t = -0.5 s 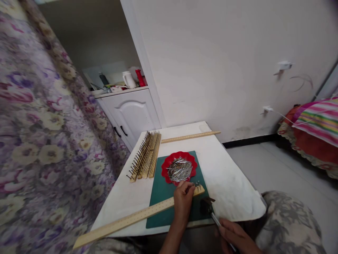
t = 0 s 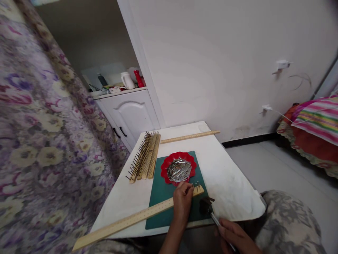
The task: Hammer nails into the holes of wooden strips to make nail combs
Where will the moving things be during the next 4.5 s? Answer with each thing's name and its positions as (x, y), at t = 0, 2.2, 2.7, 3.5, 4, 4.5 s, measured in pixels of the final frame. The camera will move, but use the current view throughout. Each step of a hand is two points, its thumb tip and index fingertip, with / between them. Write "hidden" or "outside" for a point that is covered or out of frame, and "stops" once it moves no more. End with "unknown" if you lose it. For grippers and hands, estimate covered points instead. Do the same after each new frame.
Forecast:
left hand: (192, 188)/(194, 191) (178, 182)/(180, 183) (178, 174)/(179, 174) (190, 191)/(191, 194) (192, 190)/(194, 193) (192, 191)/(195, 194)

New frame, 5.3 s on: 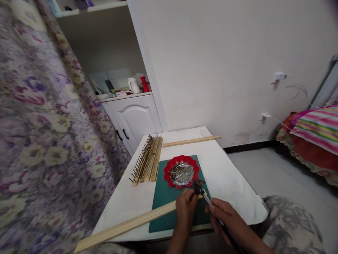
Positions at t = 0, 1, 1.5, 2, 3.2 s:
claw hammer: (209, 202) hidden hidden (215, 221) (215, 219)
steel nail: hidden hidden hidden (181, 175) (194, 193)
left hand: (196, 196)/(198, 200) (182, 178)/(184, 178) (183, 176)/(184, 177) (185, 179)/(186, 178) (193, 192)/(195, 194)

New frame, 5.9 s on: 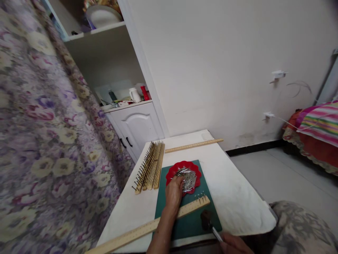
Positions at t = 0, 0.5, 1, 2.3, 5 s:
claw hammer: hidden (218, 232) (218, 232) (212, 210) (217, 233)
steel nail: (183, 177) (191, 202) (194, 204) (200, 203) hidden
left hand: (182, 183)/(184, 182) (189, 203)/(193, 205) (191, 209)/(196, 214) (198, 204)/(200, 209) (183, 187)/(185, 188)

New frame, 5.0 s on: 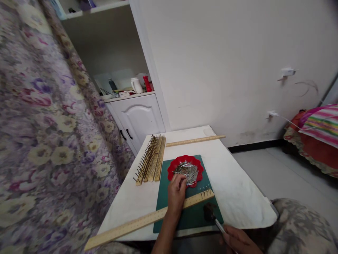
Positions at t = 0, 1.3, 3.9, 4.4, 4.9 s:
claw hammer: (219, 225) (212, 203) hidden hidden (221, 223)
steel nail: (182, 175) (196, 193) hidden hidden hidden
left hand: (186, 180)/(188, 181) (196, 194)/(199, 194) (183, 177)/(186, 179) (186, 179)/(185, 183) (200, 187)/(199, 186)
right hand: (223, 232)/(222, 245) (213, 207)/(212, 218) unknown

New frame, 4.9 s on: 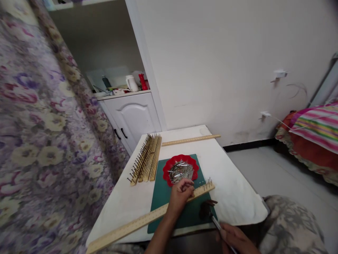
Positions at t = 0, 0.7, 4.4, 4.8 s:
steel nail: (190, 184) (201, 186) hidden hidden
left hand: (195, 187)/(194, 186) (200, 188)/(202, 189) (182, 175)/(183, 173) (185, 176)/(185, 176)

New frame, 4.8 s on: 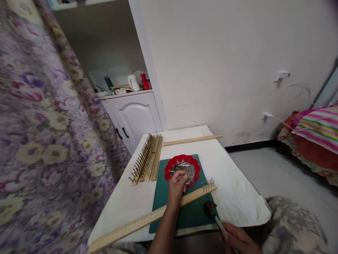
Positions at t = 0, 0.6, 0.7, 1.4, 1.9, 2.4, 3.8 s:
claw hammer: (218, 222) (219, 222) (219, 222) (217, 207) (209, 195) (209, 197) hidden
steel nail: (185, 176) (198, 187) (198, 187) (199, 188) (198, 188) (198, 189) hidden
left hand: (188, 176)/(187, 176) (198, 186)/(200, 188) (198, 186)/(200, 188) (198, 188)/(201, 189) (197, 189)/(200, 192) (197, 189)/(200, 192) (184, 180)/(185, 180)
right hand: (221, 230)/(221, 243) (222, 230)/(221, 243) (222, 230)/(221, 242) (219, 214)/(218, 225) (208, 196)/(209, 204) (208, 197)/(208, 205) unknown

